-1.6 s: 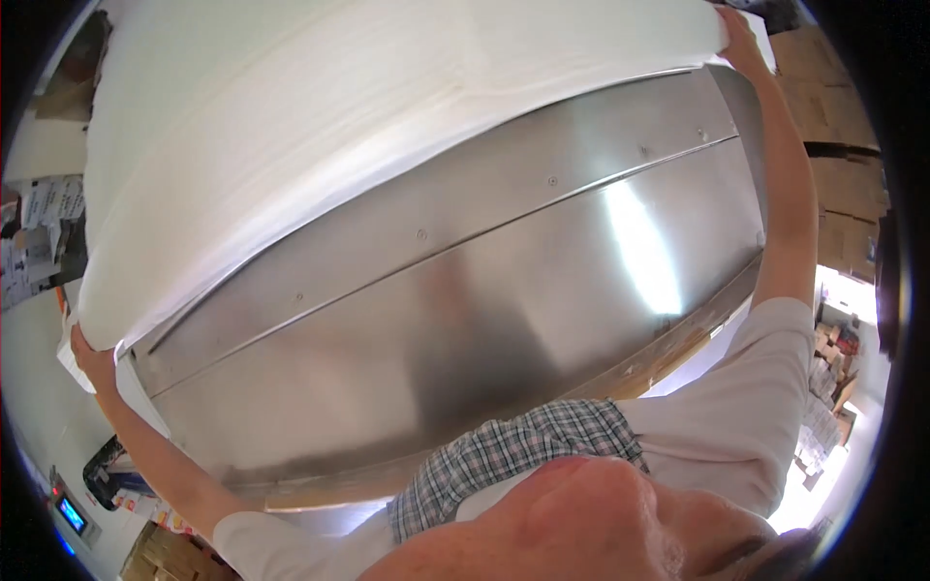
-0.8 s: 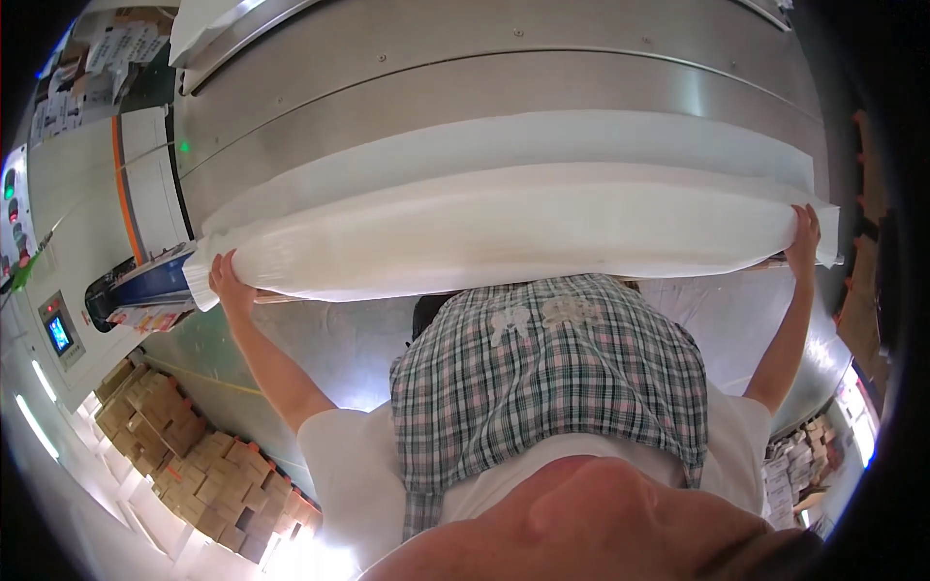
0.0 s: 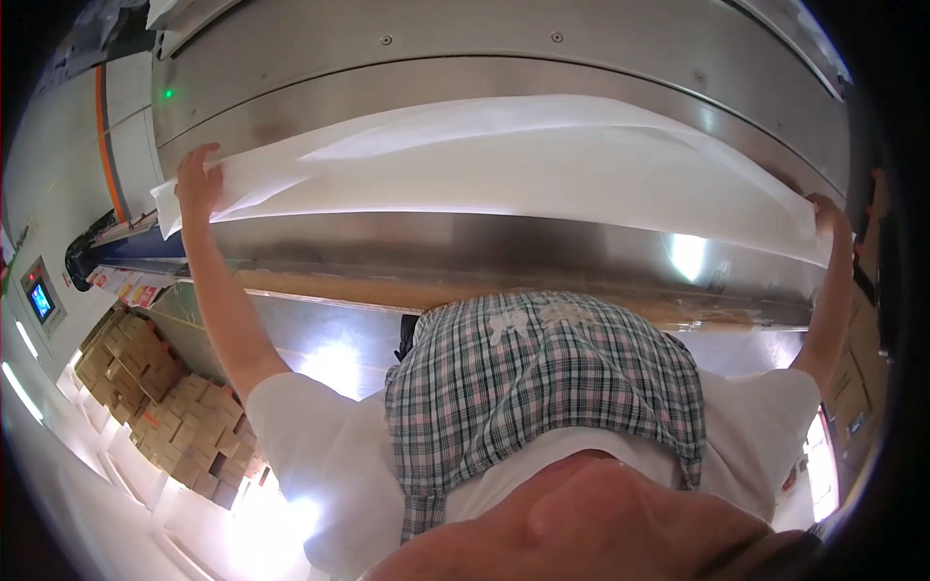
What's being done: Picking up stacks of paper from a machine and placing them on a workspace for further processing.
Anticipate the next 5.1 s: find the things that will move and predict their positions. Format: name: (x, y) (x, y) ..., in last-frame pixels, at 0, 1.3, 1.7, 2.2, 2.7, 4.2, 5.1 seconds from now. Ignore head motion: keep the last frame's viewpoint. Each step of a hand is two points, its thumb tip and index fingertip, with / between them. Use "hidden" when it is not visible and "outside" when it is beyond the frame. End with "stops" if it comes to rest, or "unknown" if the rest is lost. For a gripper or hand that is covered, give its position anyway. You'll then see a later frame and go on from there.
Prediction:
long stack of white paper: (516, 160) (445, 92) (377, 122) (402, 109) (453, 146) (545, 119) (375, 205)
left hand: (213, 164)/(222, 145) (174, 180)/(163, 178) (244, 151)/(250, 144) (171, 188)/(168, 185) (214, 168)/(220, 175) (295, 141)/(283, 136) (291, 207)/(264, 194)
right hand: (818, 225)/(810, 198) (428, 145)/(404, 136) (295, 176)/(277, 170) (260, 186)/(245, 183) (483, 151)/(477, 137) (804, 146)/(805, 142) (705, 203)/(696, 157)

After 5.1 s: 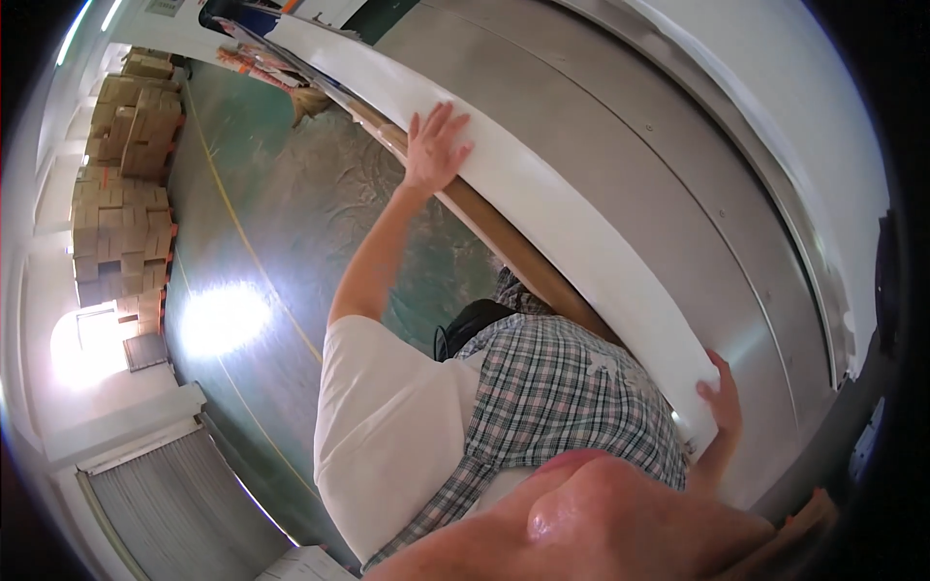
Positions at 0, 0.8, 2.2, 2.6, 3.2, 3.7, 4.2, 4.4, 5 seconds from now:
long stack of white paper: (530, 196) (357, 67) outside outside outside outside outside hidden hidden
long stack of white paper: hidden hidden (645, 11) (645, 11) (645, 11) (646, 17) (664, 23) (697, 53) (781, 136)
left hand: (467, 141)/(463, 114) (458, 155)/(461, 131) outside outside outside outside (582, 6)/outside (576, 4)/outside outside
right hand: (701, 382)/(713, 351) (486, 135)/(492, 125) (623, 126)/(625, 128) (621, 127)/(623, 129) (625, 134)/(627, 137) (619, 131)/(621, 132) outside (662, 12)/(680, 17) (837, 282)/(847, 244)

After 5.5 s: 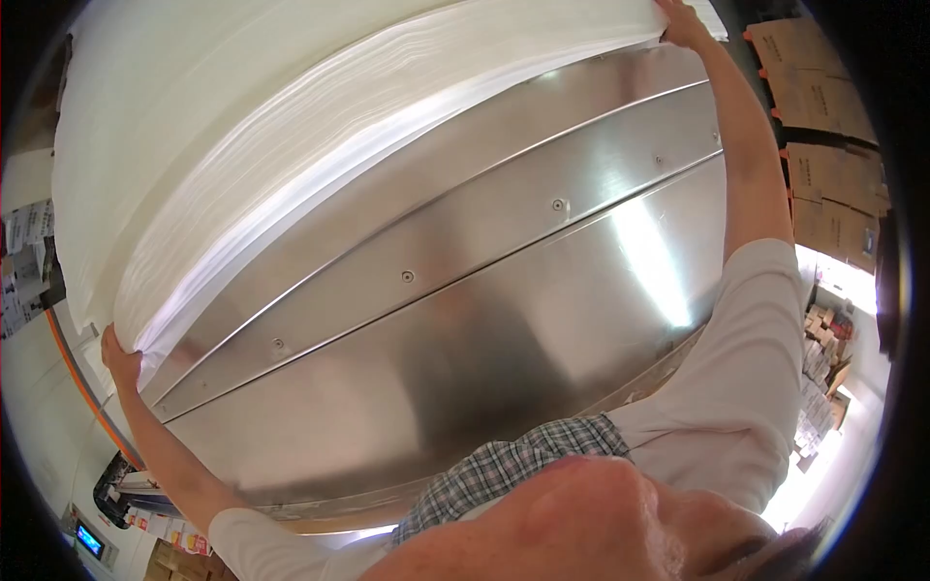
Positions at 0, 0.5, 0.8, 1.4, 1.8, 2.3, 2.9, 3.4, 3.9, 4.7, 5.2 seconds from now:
long stack of white paper: (363, 109) (439, 140) (443, 156) (338, 151) (343, 175) (267, 153) (260, 195) (285, 171) (263, 174) (369, 114) (460, 43)
left hand: (132, 352)/(111, 322) (124, 335)/(101, 317) (147, 321)/(126, 300) (139, 354)/(125, 331) (140, 332)/(146, 309) (146, 266)/(144, 245) (193, 283)/(181, 269) (139, 333)/(127, 325) (125, 249)/(124, 246) (119, 321)/(119, 319) (171, 222)/(167, 232)
right hand: (658, 40)/outside (687, 74)/(687, 41) (704, 105)/(695, 79) (708, 70)/(691, 36) (710, 72)/(678, 54) (633, 17)/outside (366, 138)/(331, 133) (318, 163)/(282, 163) (288, 164)/(257, 157) outside (720, 2)/outside

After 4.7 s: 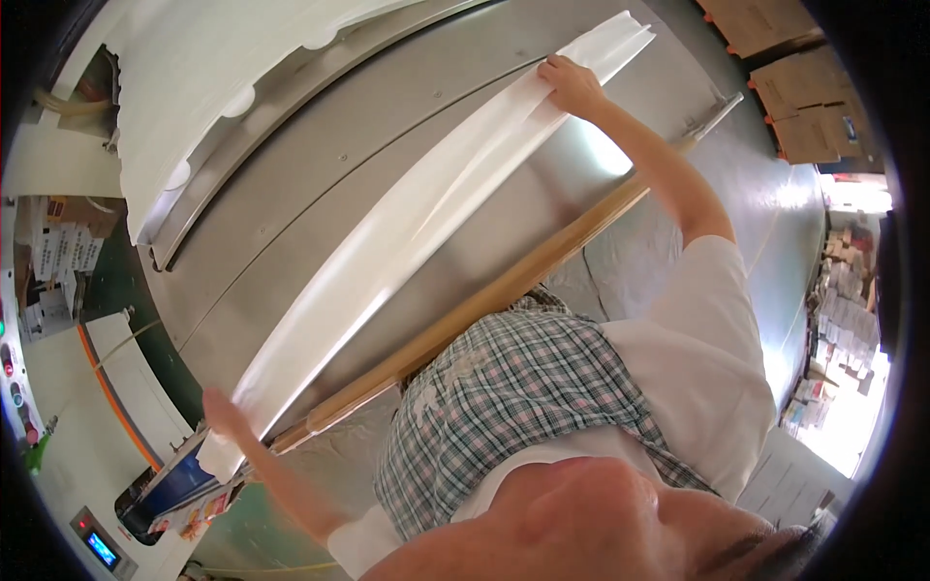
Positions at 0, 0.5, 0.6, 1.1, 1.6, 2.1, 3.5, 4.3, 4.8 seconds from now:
long stack of white paper: (414, 218) (457, 182) (439, 203) (447, 190) (380, 313) (324, 339) (125, 467) stops
left hand: (217, 386)/(213, 385) (281, 306)/(271, 314) (287, 305)/(277, 313) (306, 301)/(293, 305) (289, 385)/(262, 383) (315, 380)/(288, 380) (136, 223)/(140, 224) (134, 216)/(141, 209) (209, 160)/(191, 137)
right hand: (559, 88)/(548, 76) (653, 45)/(649, 38) (665, 41)/(663, 33) (616, 25)/(611, 20) (588, 115)/(576, 108) (468, 231)/(452, 217) (351, 186)/(350, 183) stops

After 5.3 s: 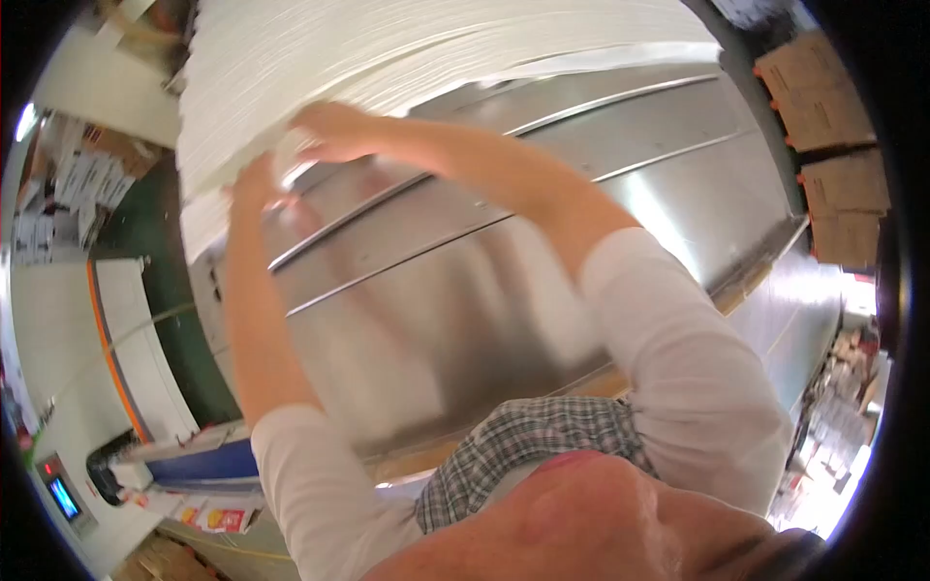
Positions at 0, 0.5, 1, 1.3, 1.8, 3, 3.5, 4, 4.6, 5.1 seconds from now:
long stack of white paper: (429, 73) (493, 61) (531, 58) (529, 58) (555, 75) (500, 118) (499, 119) (495, 73) (453, 67) (401, 71)
left hand: (284, 203)/(262, 152) (240, 233)/(223, 181) (222, 252)/(207, 208) (223, 227)/(205, 200) (207, 233)/(184, 208) (228, 236)/(237, 216) (281, 139)/(281, 121) (557, 98)/(548, 74) (279, 173)/(257, 163) (227, 183)/(205, 170)
right hand: (302, 158)/(295, 128) (603, 51)/(586, 23) (692, 59)/(671, 29) (691, 49)/(688, 28) (740, 68)/(733, 48) (720, 80)/(698, 76) (706, 53)/(692, 38) (546, 53)/(530, 44) (535, 68)/(507, 53) (422, 71)/(395, 68)

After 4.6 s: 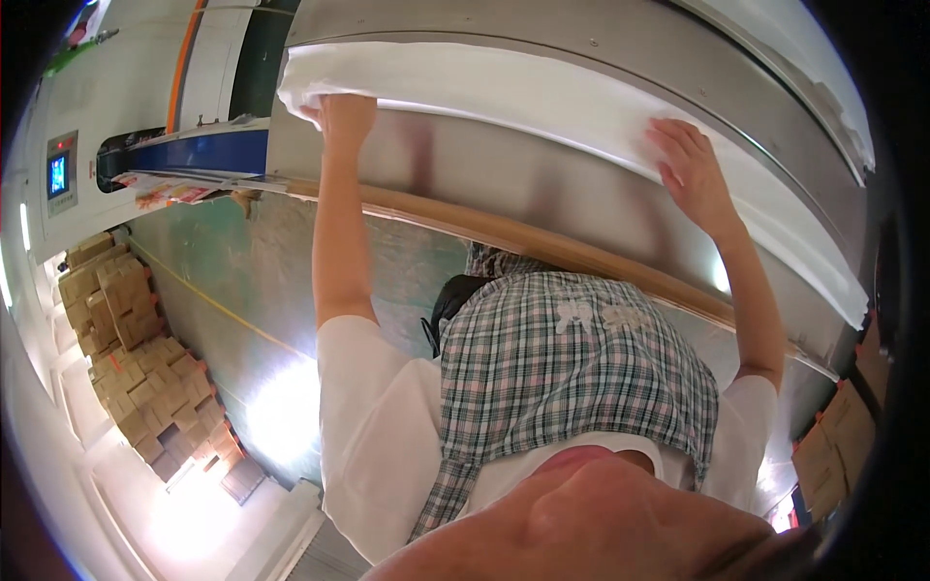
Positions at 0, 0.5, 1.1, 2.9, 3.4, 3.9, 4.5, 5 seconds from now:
long stack of white paper: (581, 109) (532, 87) (483, 80) (620, 159) (600, 184) (601, 194) (573, 196) (590, 190)
left hand: (367, 86)/(352, 65) (320, 63)/(303, 42) (289, 60)/(290, 55) (379, 101)/(368, 99) (399, 99)/(393, 102) (639, 151)/(627, 153) (623, 160)/(587, 172) (618, 130)/(609, 136)
right hand: (670, 166)/(654, 132) (541, 95)/(512, 76) (475, 111)/(449, 92) (804, 219)/(803, 204) (726, 197)/(718, 191) (695, 192)/(699, 202) (731, 222)/(733, 232) (778, 239)/(774, 217)

